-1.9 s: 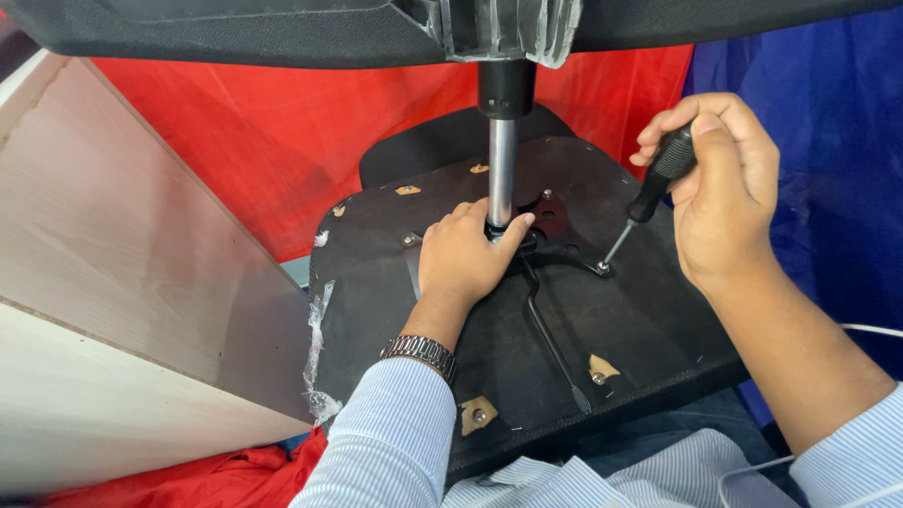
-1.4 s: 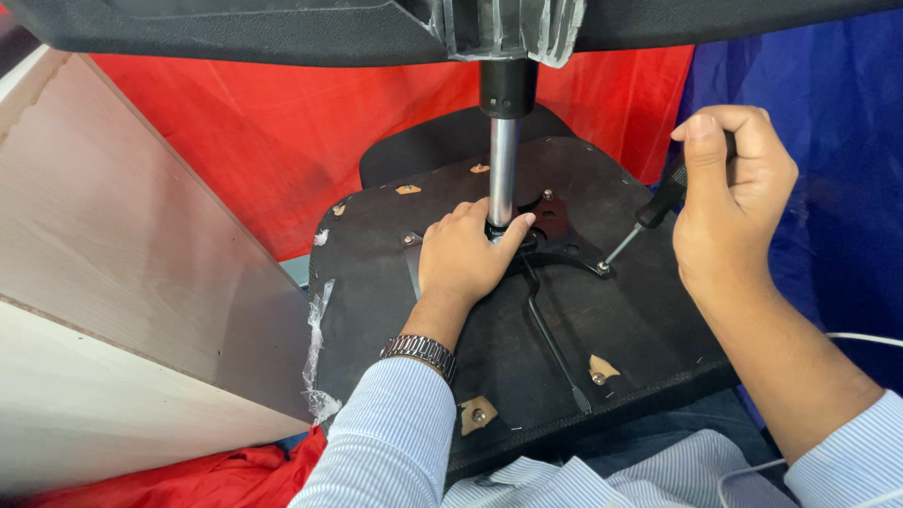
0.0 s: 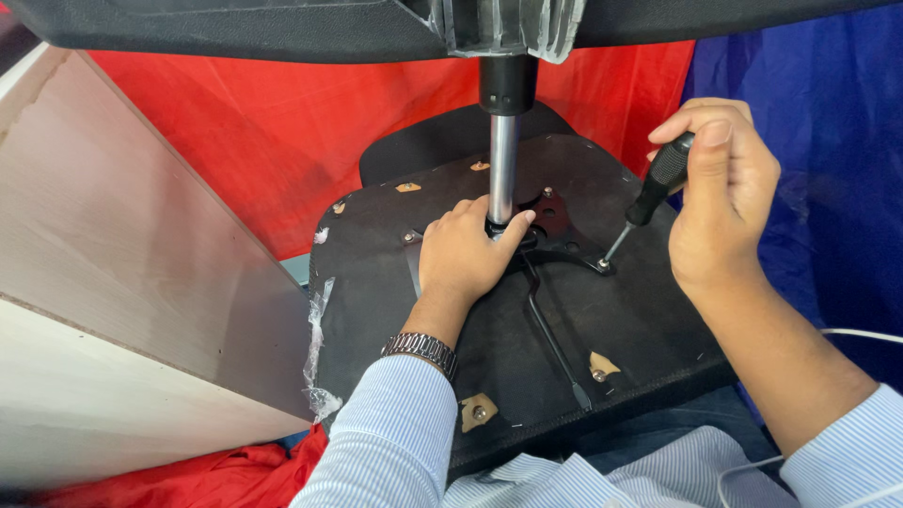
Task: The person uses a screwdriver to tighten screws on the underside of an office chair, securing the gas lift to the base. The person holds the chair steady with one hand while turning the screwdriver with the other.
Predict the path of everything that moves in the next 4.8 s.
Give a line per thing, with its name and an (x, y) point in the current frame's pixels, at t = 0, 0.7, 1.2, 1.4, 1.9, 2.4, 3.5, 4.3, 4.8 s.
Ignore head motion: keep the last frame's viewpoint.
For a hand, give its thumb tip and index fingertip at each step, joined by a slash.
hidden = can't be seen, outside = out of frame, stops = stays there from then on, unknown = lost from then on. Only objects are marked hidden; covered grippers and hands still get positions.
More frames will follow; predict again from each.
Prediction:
right hand: (709, 129)/(662, 144) (699, 111)/(666, 120) (715, 118)/(684, 146) (715, 100)/(683, 141) (694, 97)/(674, 130) (698, 98)/(651, 116) (685, 105)/(663, 91) (681, 108)/(649, 86) (664, 122)/(642, 127)

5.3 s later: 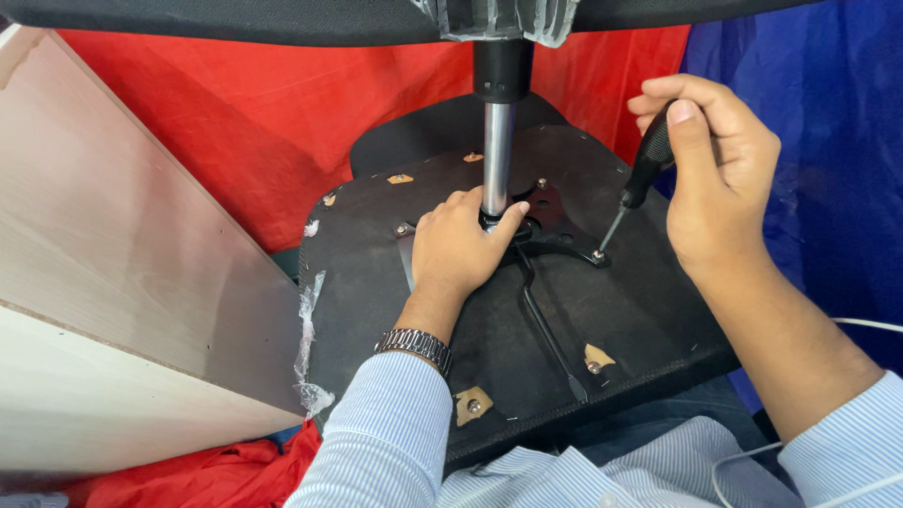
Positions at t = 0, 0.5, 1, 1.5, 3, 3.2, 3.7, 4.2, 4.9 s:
black-handled screwdriver: (641, 179) (647, 178) (652, 176) (652, 184) (649, 178) (648, 183) (649, 181) (649, 179) (662, 178)
right hand: (680, 109)/(653, 95) (704, 102)/(662, 91) (705, 99)/(674, 84) (683, 104)/(666, 107) (704, 99)/(671, 93) (695, 107)/(668, 112) (702, 100)/(671, 95) (695, 103)/(666, 87) (707, 109)/(691, 76)

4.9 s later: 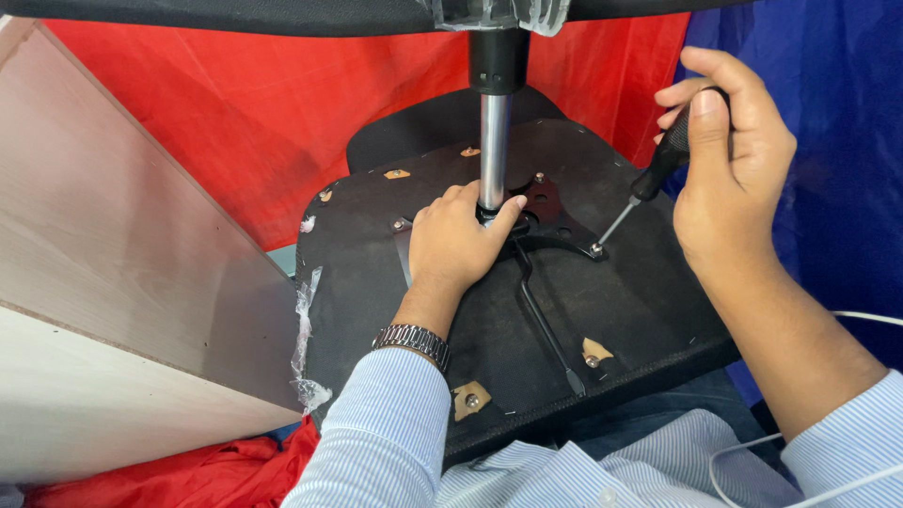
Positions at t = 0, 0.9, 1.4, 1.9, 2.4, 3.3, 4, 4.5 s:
right hand: (702, 96)/(685, 63) (689, 101)/(690, 70) (679, 100)/(668, 95) (713, 90)/(683, 74) (680, 99)/(673, 96) (677, 93)/(675, 68) (668, 97)/(664, 75) (678, 99)/(660, 90)

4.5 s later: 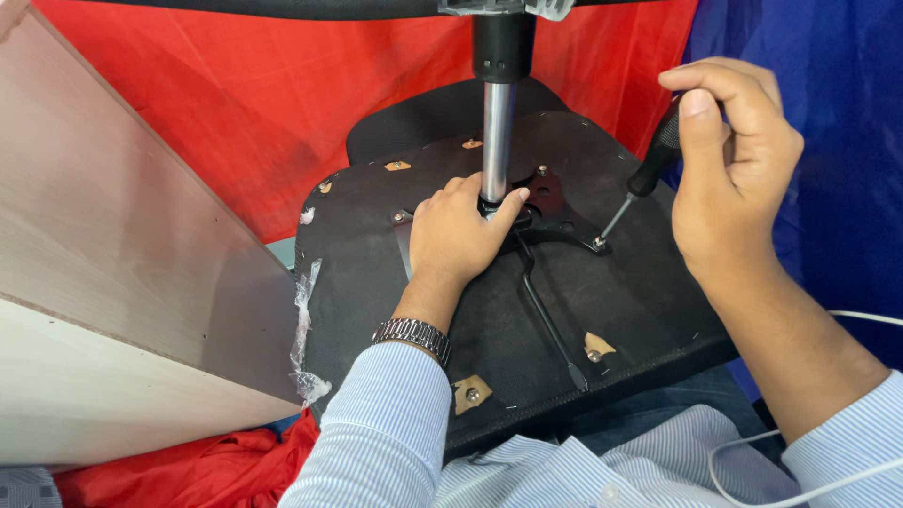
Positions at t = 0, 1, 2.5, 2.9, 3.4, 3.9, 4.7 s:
silver screw: (600, 241) (599, 245) (609, 224) (614, 221) (613, 219) (604, 211) (609, 223)
left hand: (525, 193)/(494, 196) (526, 196)/(494, 193) (524, 198)/(494, 193) (529, 198)/(497, 191) (525, 201)/(496, 191) (514, 202)/(472, 167) (632, 280)/(606, 207)
right hand: (688, 88)/(670, 79) (681, 96)/(662, 71) (638, 118)/(627, 94) (640, 117)/(635, 86) (674, 110)/(668, 72) (674, 107)/(675, 76) (667, 115)/(666, 83)

